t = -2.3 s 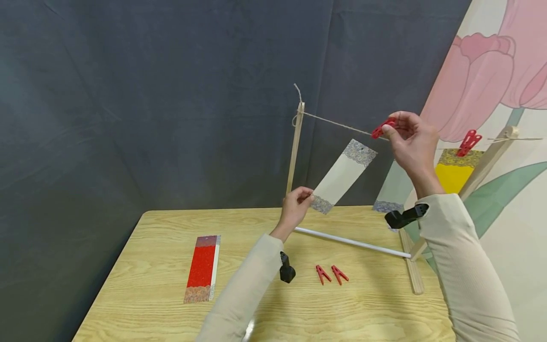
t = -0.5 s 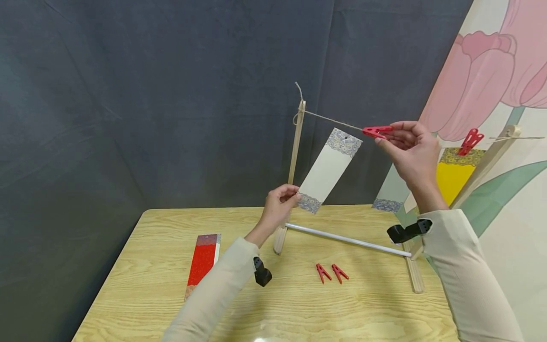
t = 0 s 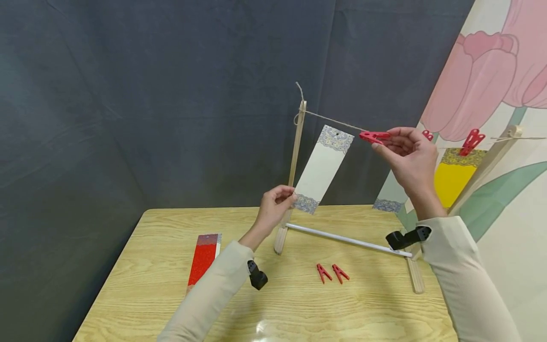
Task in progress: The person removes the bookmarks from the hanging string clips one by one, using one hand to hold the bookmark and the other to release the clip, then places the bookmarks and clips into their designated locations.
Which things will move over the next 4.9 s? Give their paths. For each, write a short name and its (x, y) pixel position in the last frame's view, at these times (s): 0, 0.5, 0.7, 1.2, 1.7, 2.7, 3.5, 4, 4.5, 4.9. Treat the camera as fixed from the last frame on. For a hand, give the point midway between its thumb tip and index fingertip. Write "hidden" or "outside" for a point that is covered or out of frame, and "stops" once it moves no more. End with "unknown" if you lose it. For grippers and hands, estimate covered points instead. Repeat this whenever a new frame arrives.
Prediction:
cream bookmark with patterned ends: (323, 169) (317, 171) (313, 172) (302, 175) (289, 180) (270, 194) (251, 208) (238, 215) (227, 224) (222, 231)
red clothespin clip: (374, 138) (374, 144) (374, 147) (374, 153) (373, 163) (373, 180) (372, 200) (368, 212) (366, 222) (365, 228)
left hand: (303, 195) (300, 198) (296, 200) (287, 204) (276, 209) (261, 223) (244, 235) (232, 242) (223, 251) (219, 257)
right hand: (387, 139) (388, 146) (389, 149) (389, 154) (387, 164) (386, 187) (385, 208) (381, 220) (379, 231) (377, 236)

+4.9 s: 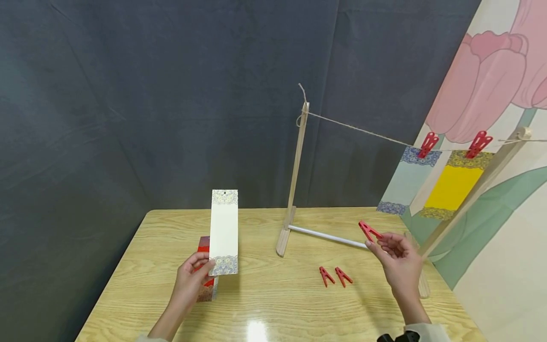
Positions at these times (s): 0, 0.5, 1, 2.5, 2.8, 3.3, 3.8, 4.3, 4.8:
cream bookmark with patterned ends: (224, 233) (220, 242) (214, 249) (207, 266) (207, 268) stops
red clothespin clip: (369, 231) (368, 237) (363, 244) (357, 267) (357, 271) (356, 272) (355, 275) stops
left hand: (220, 259) (216, 267) (210, 273) (202, 288) (202, 289) (202, 290) stops
right hand: (382, 239) (379, 244) (374, 250) (367, 271) (368, 273) (368, 278) (366, 281) (365, 284) (364, 286)

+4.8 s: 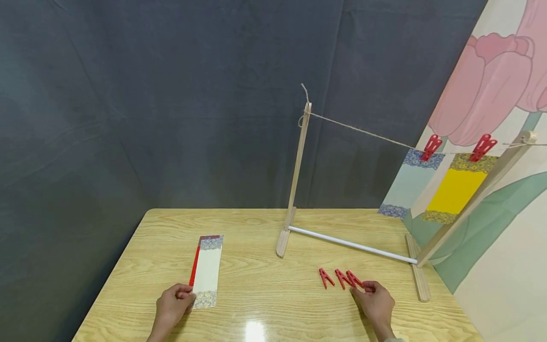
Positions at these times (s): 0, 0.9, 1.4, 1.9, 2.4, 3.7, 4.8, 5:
left hand: (199, 294) (205, 280) (214, 271) (225, 263) (238, 255) (267, 232) (294, 220) (301, 218)
right hand: (364, 288) (369, 280) (372, 266) (375, 254) (382, 245) (400, 217) (426, 183) (430, 177)

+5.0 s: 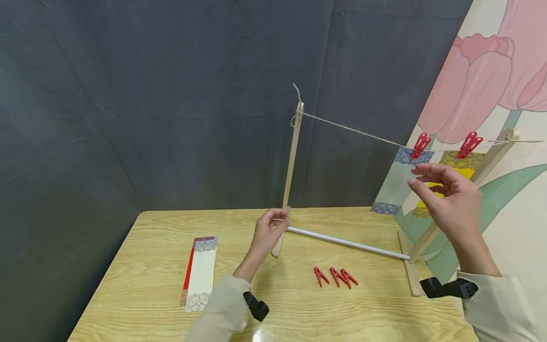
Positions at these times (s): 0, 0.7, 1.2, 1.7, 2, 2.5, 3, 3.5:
left hand: (295, 217) (316, 212) (330, 209) (341, 206) (347, 205) (355, 205) (361, 205) (366, 205)
right hand: (419, 175) (427, 157) (430, 146) (436, 140) (434, 138) (433, 135) (430, 136) (429, 135)

